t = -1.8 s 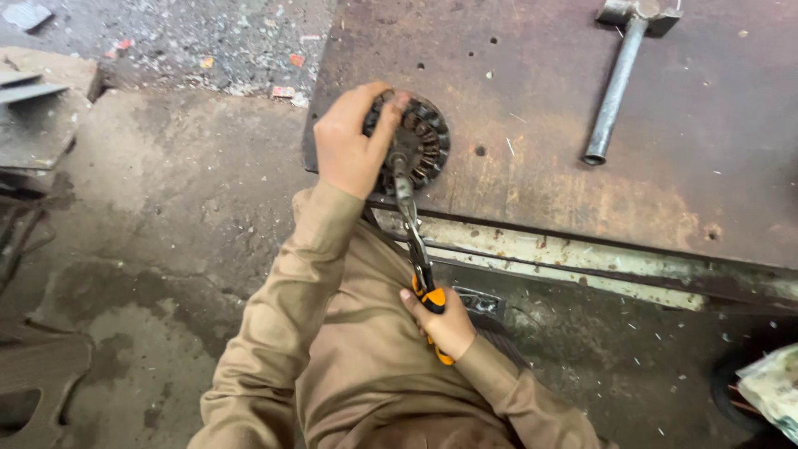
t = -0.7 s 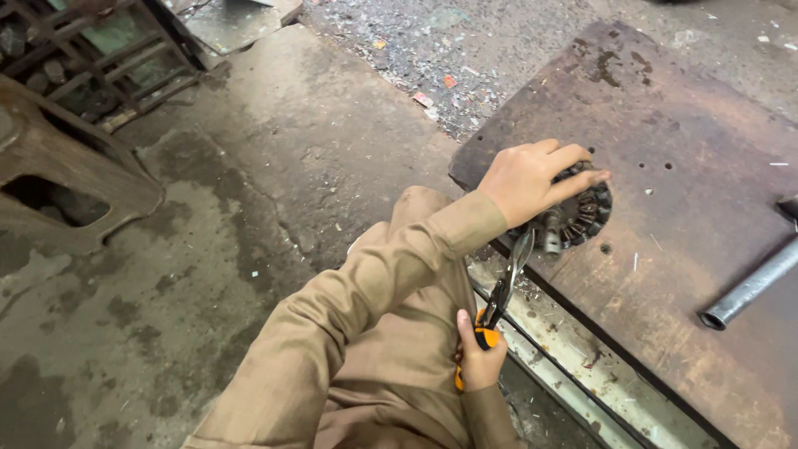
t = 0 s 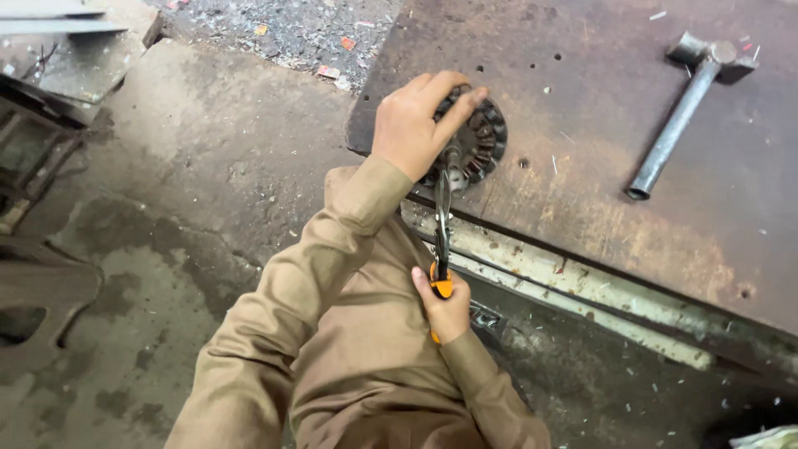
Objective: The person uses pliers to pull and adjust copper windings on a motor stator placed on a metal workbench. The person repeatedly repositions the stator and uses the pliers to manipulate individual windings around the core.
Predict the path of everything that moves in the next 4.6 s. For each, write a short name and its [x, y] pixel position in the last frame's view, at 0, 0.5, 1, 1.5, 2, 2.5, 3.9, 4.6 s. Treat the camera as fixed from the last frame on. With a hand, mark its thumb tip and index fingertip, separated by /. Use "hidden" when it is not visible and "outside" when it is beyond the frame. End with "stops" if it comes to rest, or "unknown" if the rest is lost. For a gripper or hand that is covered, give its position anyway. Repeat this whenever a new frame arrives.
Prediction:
round motor stator with copper windings: [461, 138] [449, 129] [444, 129] [445, 132] [442, 132] [430, 125] [435, 131] [422, 138]
black and orange snip pliers: [441, 256] [451, 251] [459, 269] [466, 260] [464, 251] [450, 247] [443, 238] [441, 266]
left hand: [475, 95]/[461, 84] [441, 75]/[429, 73] [438, 78]/[430, 76] [439, 75]/[428, 72] [440, 75]/[430, 76] [418, 67]/[414, 72] [441, 73]/[432, 76] [454, 315]/[444, 251]
right hand: [414, 271]/[427, 288] [432, 282]/[442, 275] [446, 302]/[461, 297] [452, 290]/[460, 295] [446, 280]/[456, 281] [432, 275]/[442, 272] [415, 257]/[435, 253] [433, 301]/[441, 283]

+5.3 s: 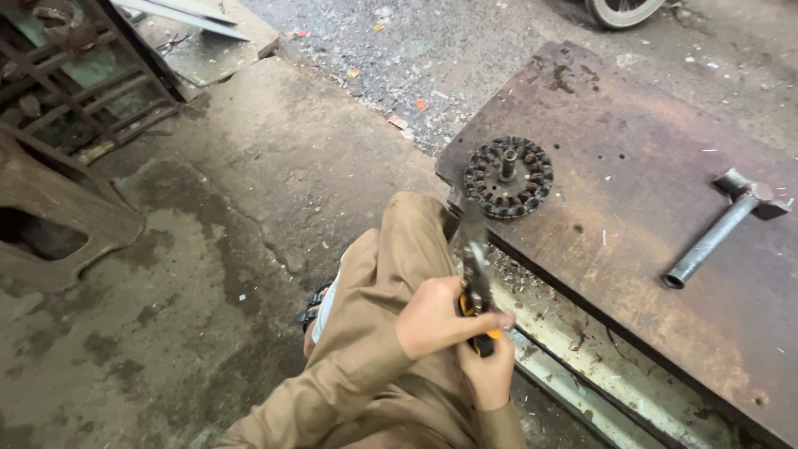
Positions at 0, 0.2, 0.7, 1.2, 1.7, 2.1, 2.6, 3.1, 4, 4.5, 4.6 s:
round motor stator with copper windings: [509, 176] [509, 176] [502, 179] [495, 181] [493, 183] [497, 186] [487, 184] [499, 186] [508, 189] [501, 186] [502, 186]
black and orange snip pliers: [476, 289] [493, 291] [488, 294] [520, 303] [522, 297] [512, 301] [481, 300] [466, 297] stops
left hand: [505, 323]/[482, 307] [465, 255]/[455, 209] [532, 184]/[530, 148] [513, 180]/[524, 147] [511, 181]/[522, 147] [519, 185]/[533, 148] [514, 149]/[512, 140] [535, 151]/[504, 152] [543, 157]/[512, 157] [532, 150]/[501, 152] [532, 150]/[501, 151]
right hand: [454, 329]/[468, 317] [453, 338]/[465, 339] [461, 345]/[468, 358] [512, 357]/[514, 370] [504, 356]/[526, 373] [491, 352]/[506, 357] [453, 347]/[468, 344] [435, 324]/[440, 337] [440, 319]/[442, 334] [445, 325]/[451, 324] [446, 333]/[449, 337]

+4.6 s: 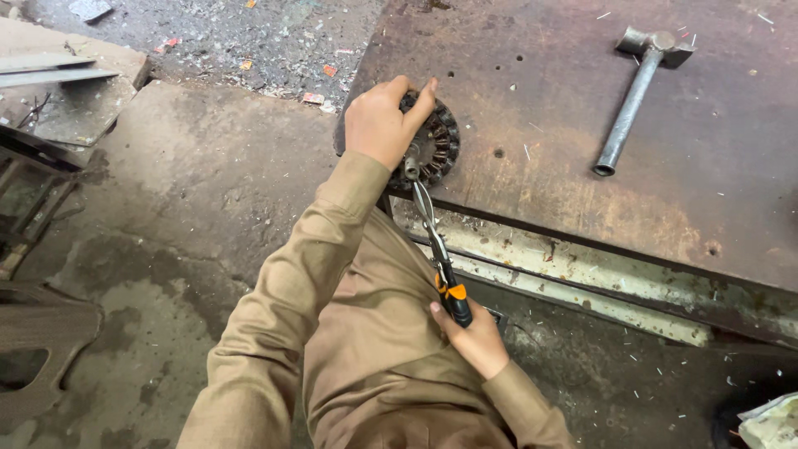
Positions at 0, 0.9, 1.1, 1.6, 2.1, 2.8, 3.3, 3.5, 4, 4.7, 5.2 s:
round motor stator with copper windings: [416, 141] [417, 153] [411, 155] [422, 149] [422, 148] [425, 144] [431, 148] [435, 150] stops
black and orange snip pliers: [443, 262] [432, 258] [432, 258] [471, 275] [464, 270] [458, 272] [453, 269] [434, 268] [431, 264] stops
left hand: [433, 88]/[405, 101] [439, 98]/[412, 107] [426, 94]/[399, 109] [421, 86]/[404, 106] [437, 82]/[419, 95] [437, 87]/[418, 108] [448, 90]/[425, 107] [459, 96]/[434, 107] [461, 95]/[437, 104] [471, 102]/[444, 108] [465, 97]/[440, 104]
right hand: [432, 306]/[438, 307] [421, 278]/[429, 280] [420, 279]/[430, 281] [447, 316]/[451, 322] [458, 312]/[466, 318] [452, 314]/[457, 328] [441, 307]/[446, 310] [411, 300]/[422, 310] [412, 280]/[422, 282] [415, 289]/[425, 279] [420, 283]/[431, 286]

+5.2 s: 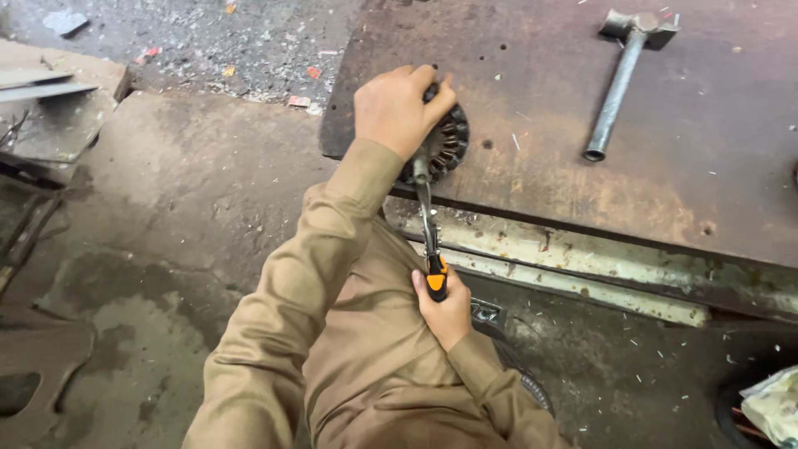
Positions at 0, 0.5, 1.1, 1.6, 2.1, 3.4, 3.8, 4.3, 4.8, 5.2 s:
round motor stator with copper windings: [426, 136] [422, 122] [423, 128] [410, 130] [418, 131] [406, 135] [411, 134] stops
black and orange snip pliers: [431, 252] [431, 238] [450, 249] [434, 236] [452, 244] [449, 262] [436, 262] [428, 254] [438, 260] [441, 266]
left hand: [451, 81]/[426, 89] [447, 72]/[423, 80] [440, 74]/[416, 88] [416, 63]/[397, 80] [432, 73]/[416, 83] [388, 71]/[380, 93] [403, 71]/[392, 96] [397, 67]/[387, 88] [400, 79]/[391, 95] [401, 73]/[391, 96]
right hand: [417, 274]/[428, 277] [417, 254]/[426, 252] [444, 286]/[456, 274] [430, 255]/[436, 247] [447, 278]/[464, 263] [444, 308]/[448, 318] [425, 305]/[431, 310] [411, 281]/[417, 276] [421, 301]/[428, 313] [424, 302]/[430, 310]

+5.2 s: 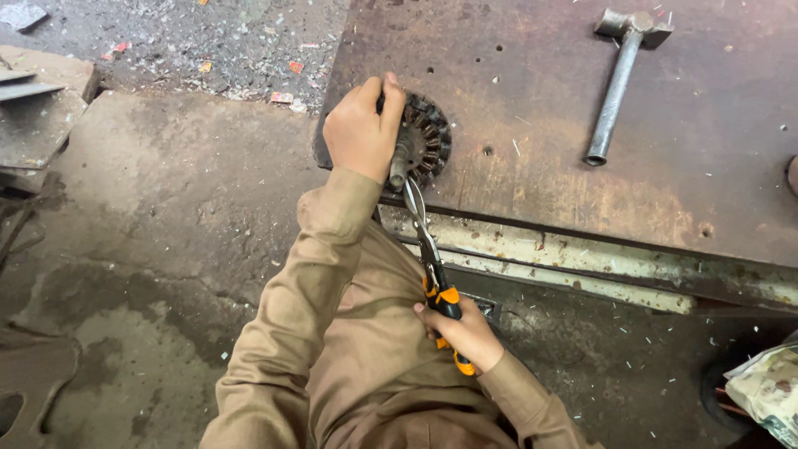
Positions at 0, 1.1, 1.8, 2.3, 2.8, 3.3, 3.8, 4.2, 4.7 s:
round motor stator with copper windings: [409, 141] [414, 144] [422, 139] [426, 142] [420, 142] [420, 148] [416, 140] stops
black and orange snip pliers: [435, 271] [424, 263] [418, 257] [417, 251] [426, 257] [423, 259] [418, 246] [429, 253] [436, 265]
left hand: [395, 77]/[384, 100] [407, 80]/[390, 100] [412, 78]/[393, 98] [411, 76]/[394, 94] [401, 76]/[385, 98] [405, 77]/[389, 99] [399, 75]/[384, 96] [394, 75]/[379, 98] [389, 74]/[378, 98]
right hand: [419, 308]/[425, 316] [407, 295]/[414, 290] [405, 282]/[413, 278] [405, 269]/[412, 266] [418, 294]/[424, 277] [411, 283]/[417, 274] [408, 272]/[420, 256] [424, 291]/[439, 274] [427, 302]/[438, 277]

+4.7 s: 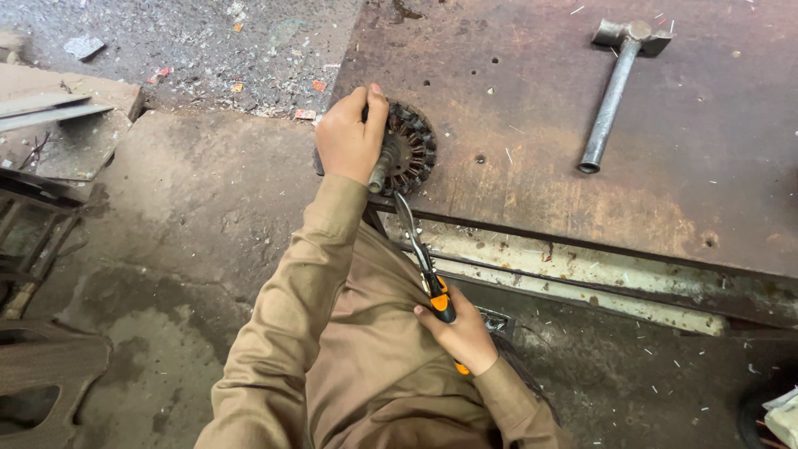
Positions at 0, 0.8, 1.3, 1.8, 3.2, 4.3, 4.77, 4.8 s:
round motor stator with copper windings: [395, 148] [386, 143] [392, 147] [385, 142] [394, 173] [403, 172] stops
black and orange snip pliers: [429, 273] [416, 254] [469, 279] [468, 290] [467, 285] [498, 275] [516, 256] [517, 254]
left hand: [376, 88]/[369, 110] [367, 78]/[363, 102] [371, 117]/[356, 108] [390, 250]/[368, 223] [400, 117]/[387, 132] [394, 119]/[391, 136] [393, 121]/[386, 141] [393, 121]/[385, 141]
right hand: [418, 309]/[432, 285] [404, 278]/[419, 263] [442, 315]/[453, 308] [447, 329]/[462, 316] [468, 356]/[490, 358] [500, 330]/[519, 319] [536, 313]/[572, 312] [538, 308]/[574, 309]

